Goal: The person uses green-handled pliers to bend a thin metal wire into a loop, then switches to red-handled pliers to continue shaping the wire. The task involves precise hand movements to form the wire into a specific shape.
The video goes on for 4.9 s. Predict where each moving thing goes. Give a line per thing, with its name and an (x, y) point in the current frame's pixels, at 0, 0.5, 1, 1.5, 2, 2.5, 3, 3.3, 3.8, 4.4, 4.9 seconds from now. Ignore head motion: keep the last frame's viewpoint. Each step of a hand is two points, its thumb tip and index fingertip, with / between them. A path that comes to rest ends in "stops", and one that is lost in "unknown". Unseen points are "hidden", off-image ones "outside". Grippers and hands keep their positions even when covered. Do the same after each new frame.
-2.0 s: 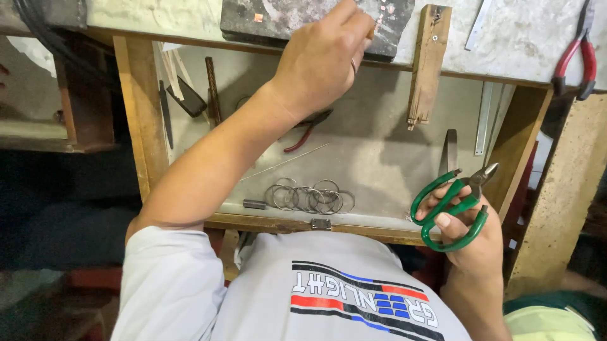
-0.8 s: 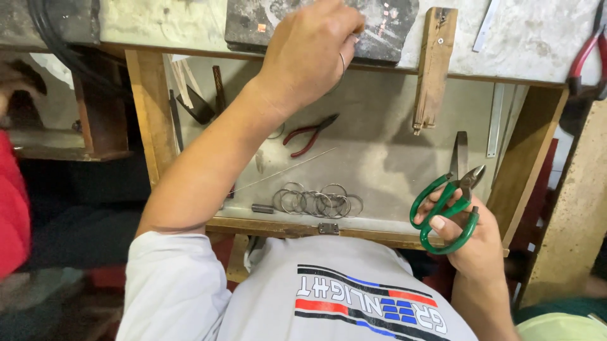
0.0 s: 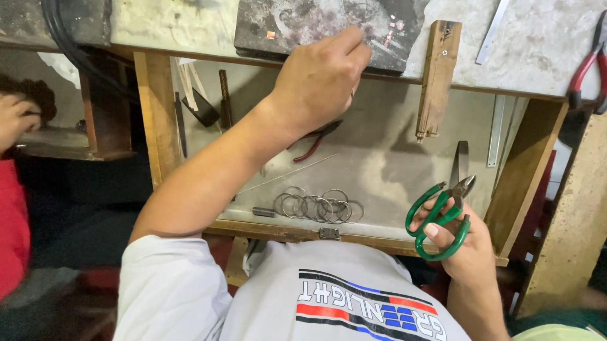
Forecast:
green-handled pliers: (442, 216) (440, 218) (438, 219) (436, 218) (435, 219) (397, 222) (383, 244) (383, 246) (380, 237) (382, 223) (381, 226)
thin metal wire loop: (352, 95) (349, 82) (347, 69) (339, 70) (334, 99) (313, 177) (309, 234) (308, 232) (310, 232) (316, 238) (314, 238)
left hand: (345, 63)/(345, 73) (345, 62)/(357, 55) (354, 45)/(352, 50) (332, 45)/(348, 45) (330, 63)/(339, 68) (344, 149)/(346, 139) (361, 212)/(358, 206) (359, 214)/(357, 208) (353, 207)/(361, 186) (349, 205)/(355, 183) (351, 205)/(354, 183)
right hand: (428, 227)/(429, 213) (424, 229)/(424, 212) (420, 231)/(420, 213) (420, 231)/(420, 213) (418, 231)/(416, 213) (376, 234)/(381, 204) (360, 265)/(364, 243) (363, 263)/(368, 241) (360, 253)/(375, 219) (368, 223)/(390, 207) (366, 229)/(388, 214)

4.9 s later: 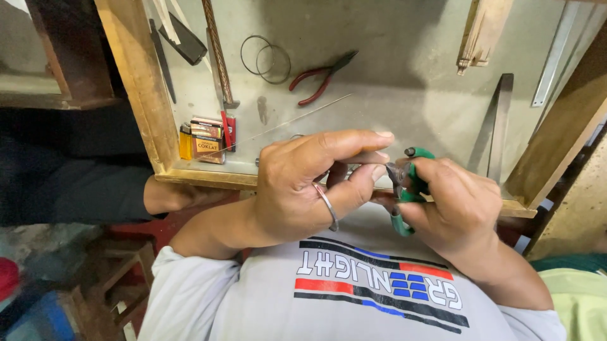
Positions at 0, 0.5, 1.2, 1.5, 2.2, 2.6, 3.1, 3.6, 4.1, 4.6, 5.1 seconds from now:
green-handled pliers: (405, 185) (411, 213) (419, 226) stops
thin metal wire loop: (328, 206) (315, 205) (319, 206) (318, 205) (318, 206) (320, 206) (320, 208) (322, 213) (322, 217) stops
left hand: (375, 164)/(382, 137) (382, 187)/(389, 172) (385, 192)/(393, 184) (386, 191)/(396, 185) (386, 190)/(396, 186) (387, 191)/(396, 183) (386, 191)/(394, 182) (386, 193)/(395, 182) (388, 193)/(395, 184) (388, 192)/(395, 181) (389, 199)/(397, 168)
right hand: (388, 189)/(415, 170) (385, 234)/(394, 195) (395, 239)/(392, 210) (395, 243)/(393, 208) (399, 237)/(394, 221) (395, 222)/(398, 216) (394, 240)/(400, 209) (394, 244)/(400, 209) (391, 245)/(402, 207) (392, 243)/(403, 203) (392, 237)/(400, 207)

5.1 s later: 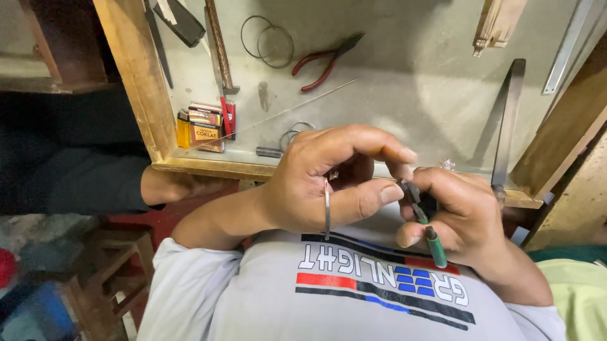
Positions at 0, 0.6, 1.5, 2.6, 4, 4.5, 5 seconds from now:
left hand: (398, 189)/(408, 157) (389, 196)/(402, 177) (394, 190)/(405, 182) (392, 188)/(401, 179) stops
right hand: (399, 229)/(406, 198) (402, 237)/(403, 201) (410, 244)/(397, 206) (410, 245)/(394, 205) (406, 244)/(402, 204) (407, 245)/(400, 209) (413, 251)/(390, 192)

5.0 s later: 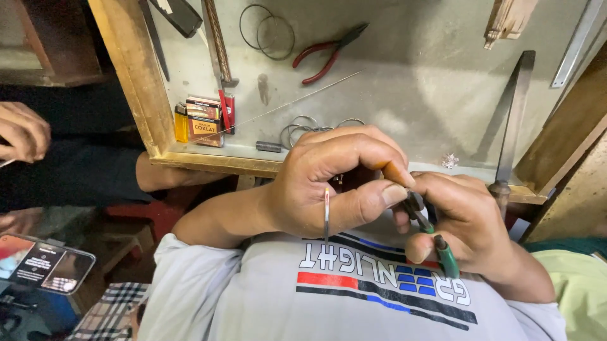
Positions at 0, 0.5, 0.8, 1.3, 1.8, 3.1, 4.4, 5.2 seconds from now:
green-handled pliers: (428, 227) (427, 228) (427, 228) (425, 225) (424, 224) (419, 226) (407, 174) (408, 174)
thin metal wire loop: (326, 216) (325, 216) (326, 216) (327, 215) (326, 215) (325, 218) (336, 166) (336, 161)
left hand: (397, 188)/(407, 179) (395, 188)/(405, 179) (396, 189)/(405, 180) (395, 187)/(403, 178) (395, 188)/(402, 173) (394, 188)/(401, 180) (388, 128)/(393, 128) (376, 119)/(382, 117)
right hand: (417, 253)/(393, 191) (413, 249)/(398, 201) (413, 250)/(397, 204) (411, 242)/(402, 209) (408, 243)/(410, 214) (403, 244)/(406, 213) (390, 174)/(384, 173) (396, 176)/(384, 172)

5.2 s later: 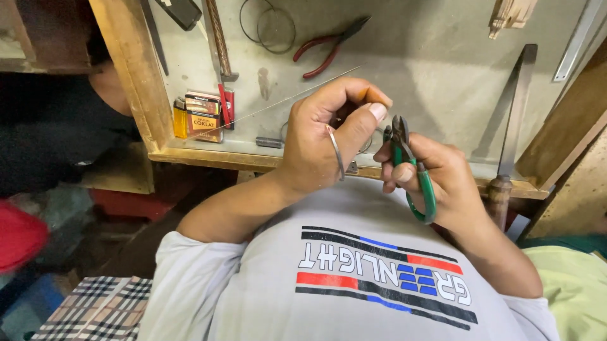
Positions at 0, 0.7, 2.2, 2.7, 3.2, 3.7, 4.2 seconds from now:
green-handled pliers: (410, 167) (427, 132) hidden outside stops
thin metal wire loop: (338, 152) (325, 135) (240, 150) (248, 166) (318, 182) (325, 217) (327, 219)
left hand: (378, 109)/(384, 107) (344, 89)/(348, 92) (270, 90)/(278, 91) (279, 109)/(288, 104) (371, 133)/(384, 129) (382, 166)/(394, 163) (385, 170)/(395, 160)
right hand: (398, 167)/(385, 166) (395, 152)/(442, 114) unknown

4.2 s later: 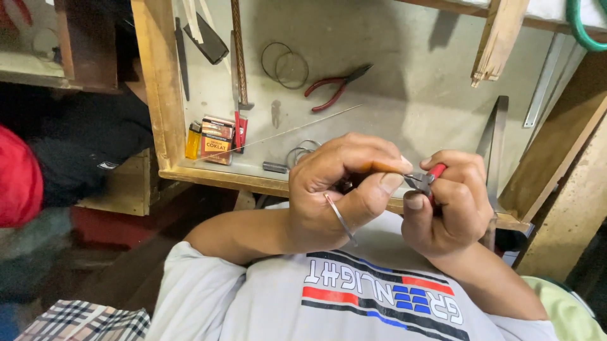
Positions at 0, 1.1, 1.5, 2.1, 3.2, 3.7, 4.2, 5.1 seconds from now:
red-handled pliers: (426, 180) (423, 191) (423, 189) (424, 192) (419, 198) (413, 189) (416, 185) (417, 193)
thin metal wire loop: (340, 218) (347, 233) (350, 237) (352, 243) (351, 245) (357, 248) (356, 252) (356, 259)
left hand: (390, 177)/(399, 168) (391, 188)/(398, 186) (391, 192)/(395, 192) (394, 196)/(399, 195) (391, 193)/(399, 188) (385, 193)/(390, 196) (389, 194)/(395, 198) (395, 201)/(397, 202)
right hand: (418, 199)/(428, 197) (416, 209)/(424, 207) (415, 208)/(422, 203) (419, 206)/(423, 208) (416, 214)/(424, 217) (412, 206)/(412, 204) (416, 199)/(414, 201) (417, 211)/(418, 208)

